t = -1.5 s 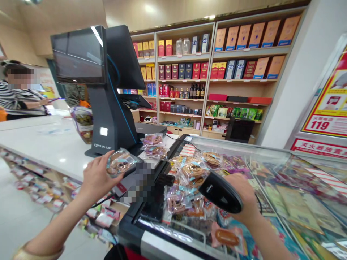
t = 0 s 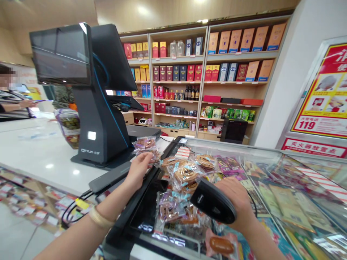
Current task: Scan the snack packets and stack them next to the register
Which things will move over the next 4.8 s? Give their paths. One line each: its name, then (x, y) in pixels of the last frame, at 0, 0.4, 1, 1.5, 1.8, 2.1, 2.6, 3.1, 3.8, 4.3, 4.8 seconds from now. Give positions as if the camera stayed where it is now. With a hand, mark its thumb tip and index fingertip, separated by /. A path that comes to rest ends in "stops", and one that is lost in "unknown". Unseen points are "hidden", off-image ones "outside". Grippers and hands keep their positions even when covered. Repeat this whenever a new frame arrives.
black handheld barcode scanner: (214, 201) (216, 197) (223, 177) (220, 162) (217, 168) (216, 170) (222, 169) (223, 170) (222, 168) (220, 169) (215, 171)
purple-trimmed brown snack packet: (145, 144) (145, 144) (152, 141) (170, 144) (166, 146) (168, 156) stops
purple-trimmed brown snack packet: hidden hidden (140, 143) (140, 143) (140, 143) (140, 143) (140, 143) (140, 143) (143, 145) (146, 142) (166, 148)
left hand: (155, 153)/(154, 156) (142, 147)/(144, 153) (150, 147)/(150, 154) (163, 153)/(163, 159) (161, 150)/(159, 155) (164, 153)/(164, 153) (169, 159)/(172, 156) (142, 149)/(136, 153) (144, 151)/(137, 150) (146, 151)/(140, 149) (164, 158)/(156, 155)
right hand: (213, 201)/(211, 193) (212, 199)/(212, 191) (220, 182)/(220, 175) (216, 169)/(216, 168) (214, 174)/(213, 167) (214, 174)/(214, 168) (218, 175)/(221, 167) (219, 175)/(222, 167) (218, 174)/(221, 167) (216, 174)/(219, 165) (210, 176)/(211, 167)

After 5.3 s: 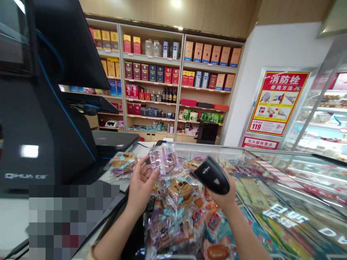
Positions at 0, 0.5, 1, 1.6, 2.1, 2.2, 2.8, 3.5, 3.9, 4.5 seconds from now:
black handheld barcode scanner: (212, 176) (214, 176) (212, 175) (211, 179) (207, 177) (214, 174) (219, 170) (218, 172) (211, 178) (228, 168)
purple-trimmed brown snack packet: (164, 159) (178, 172) (178, 172) (178, 172) (178, 172) (178, 172) hidden hidden hidden hidden
blue-trimmed golden snack packet: (123, 162) (123, 162) (125, 162) (146, 158) (160, 162) (156, 156) (181, 172) stops
purple-trimmed brown snack packet: hidden hidden hidden (122, 167) (122, 167) (122, 167) (122, 167) (127, 165) (142, 154) (180, 180)
left hand: (158, 169)/(151, 159) (146, 165)/(138, 155) (132, 166)/(119, 160) (149, 168)/(138, 156) (161, 173)/(147, 158) (158, 169)/(138, 152) (155, 170)/(151, 155) (130, 167)/(122, 159) (143, 166)/(132, 161) (171, 189)/(166, 180)
right hand: (208, 182)/(209, 172) (208, 181)/(211, 174) (207, 182)/(210, 173) (206, 184)/(206, 176) (205, 185)/(203, 176) (209, 181)/(210, 172) (212, 176)/(215, 172) (212, 177)/(214, 173) (208, 183)/(209, 176) (218, 173)/(220, 170)

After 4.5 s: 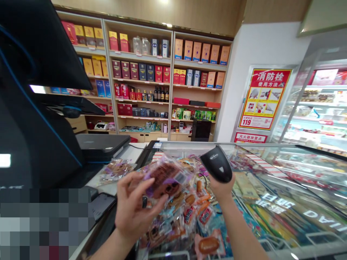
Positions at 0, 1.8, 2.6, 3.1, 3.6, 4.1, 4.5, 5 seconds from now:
black handheld barcode scanner: (217, 164) (206, 166) (196, 180) (221, 164) (215, 163) (212, 164) stops
purple-trimmed brown snack packet: (165, 180) (196, 243) stops
purple-trimmed brown snack packet: (117, 170) (117, 167) (148, 161) (181, 186) (210, 226) (215, 232) stops
left hand: (160, 189)/(153, 181) (122, 168)/(113, 162) (144, 181)/(127, 168) (167, 204)/(160, 190) (186, 238)/(198, 226) (123, 173)/(111, 170) (128, 177)/(125, 172) (117, 168)/(117, 169)
right hand: (208, 169)/(210, 167) (202, 173)/(205, 168) (193, 185)/(196, 180) (209, 168)/(214, 166) (207, 168)/(212, 167) (206, 170)/(210, 166) stops

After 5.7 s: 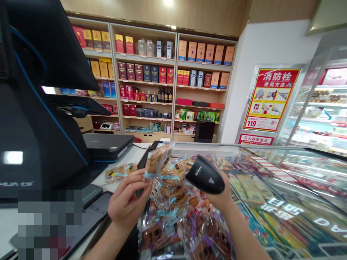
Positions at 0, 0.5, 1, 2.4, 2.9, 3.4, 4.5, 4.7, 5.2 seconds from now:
black handheld barcode scanner: (205, 176) (218, 166) (217, 166) (211, 166) (205, 178) (210, 173) (215, 163) stops
blue-trimmed golden snack packet: (158, 160) (175, 174) (203, 251) stops
blue-trimmed golden snack packet: (125, 170) (125, 170) (125, 170) (124, 167) (136, 160) hidden (211, 232) stops
yellow-trimmed snack packet: (111, 174) (111, 174) (111, 174) (111, 174) (111, 174) (111, 174) (111, 174) (111, 174) (123, 170)
left hand: (150, 181)/(148, 188) (157, 189)/(152, 195) (185, 217)/(191, 212) (126, 172)/(125, 165) (140, 173)/(112, 158) unknown
right hand: (198, 184)/(199, 171) (208, 172)/(212, 169) (209, 172)/(213, 169) (206, 173)/(208, 169) (202, 183)/(201, 176) (205, 178)/(207, 172) (212, 170)/(217, 165) stops

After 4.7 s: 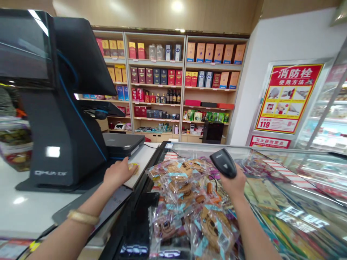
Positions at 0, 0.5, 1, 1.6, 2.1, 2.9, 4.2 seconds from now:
black handheld barcode scanner: (224, 163) (222, 164) (224, 162) (205, 183) (206, 175) (221, 165) (231, 184)
yellow-trimmed snack packet: (133, 168) (136, 166) (141, 152) (180, 155) (191, 156) (227, 223) (215, 198)
left hand: (138, 165)/(129, 161) (139, 169)/(129, 160) (134, 153)/(129, 148) (156, 149)/(158, 143) (165, 147)/(169, 140) (225, 256)/(237, 226) outside/(227, 206)
right hand: (220, 170)/(224, 166) (220, 170)/(222, 165) (221, 169)/(223, 164) (205, 187)/(206, 180) (209, 180)/(210, 175) (220, 172)/(222, 169) (226, 189)/(231, 182)

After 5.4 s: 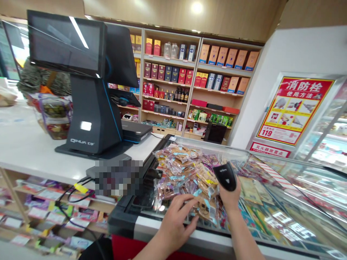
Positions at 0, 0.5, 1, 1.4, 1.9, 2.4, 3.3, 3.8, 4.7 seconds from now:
black handheld barcode scanner: (225, 176) (239, 148) (226, 155) (214, 162) (215, 163) (219, 163) (215, 162) (212, 163) (209, 163)
blue-trimmed golden snack packet: (178, 153) (178, 153) (180, 153) (183, 151) (180, 147) (133, 154) (142, 152) stops
left hand: (192, 216)/(199, 201) (175, 167)/(166, 153) (181, 163)/(176, 147) (181, 163)/(175, 142) (179, 161)/(164, 141) (145, 153)/(135, 149) (161, 150)/(159, 144) (174, 159)/(177, 151) (176, 159)/(177, 152)
right hand: (219, 179)/(225, 175) (227, 151)/(233, 154) unknown

